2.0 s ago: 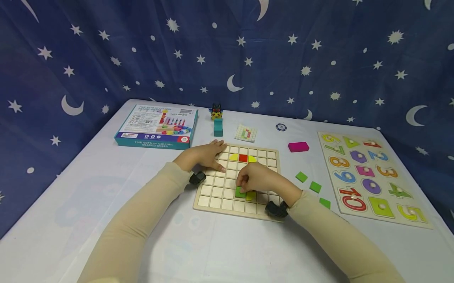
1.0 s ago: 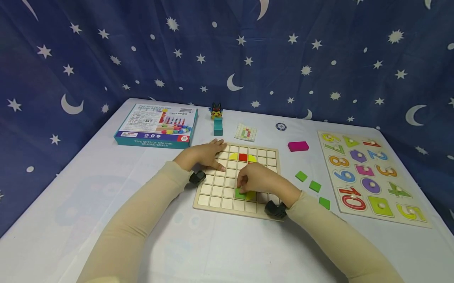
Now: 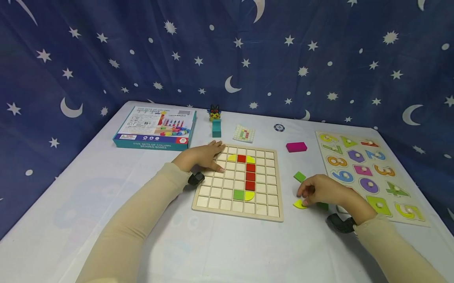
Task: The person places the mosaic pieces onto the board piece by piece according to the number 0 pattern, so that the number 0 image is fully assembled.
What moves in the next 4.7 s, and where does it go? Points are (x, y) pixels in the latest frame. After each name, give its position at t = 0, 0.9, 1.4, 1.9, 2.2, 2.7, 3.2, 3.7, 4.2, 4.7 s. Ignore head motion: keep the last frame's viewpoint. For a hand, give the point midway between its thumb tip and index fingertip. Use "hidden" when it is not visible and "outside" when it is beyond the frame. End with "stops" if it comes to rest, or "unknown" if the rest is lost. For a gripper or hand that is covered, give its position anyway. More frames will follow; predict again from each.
yellow quarter-circle tile: (299, 204) (296, 202) (281, 191) (263, 190) (248, 189) (231, 190) (229, 193) stops
right hand: (298, 201) (297, 204) (281, 193) (260, 187) (246, 186) (228, 185) (224, 189) (228, 187) (264, 180) (301, 188)

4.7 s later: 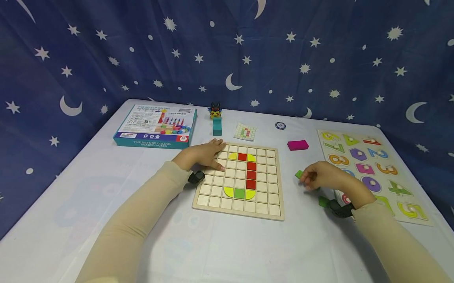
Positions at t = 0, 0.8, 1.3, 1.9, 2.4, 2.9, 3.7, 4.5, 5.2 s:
green square tile: (323, 201) (317, 202) (300, 200) (275, 179) (244, 164) (233, 161) stops
right hand: (302, 187) (312, 202) (296, 199) (273, 177) (243, 162) (230, 160) (238, 160) (291, 170) (291, 178)

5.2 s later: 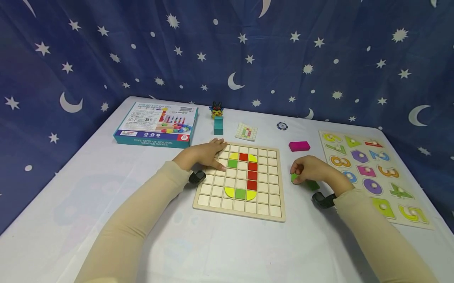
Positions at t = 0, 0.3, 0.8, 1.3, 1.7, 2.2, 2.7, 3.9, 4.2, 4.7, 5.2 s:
green square tile: (295, 178) (289, 177) (266, 170) (235, 170) (231, 172) stops
green square tile: (314, 185) (314, 185) (314, 185) (314, 185) (314, 185) (314, 185) (314, 185) (308, 184) (301, 181) (281, 175) (252, 177)
right hand: (293, 179) (290, 176) (265, 167) (234, 167) (229, 170) (234, 168) (270, 173) (305, 185) (299, 182) (280, 172) (252, 175)

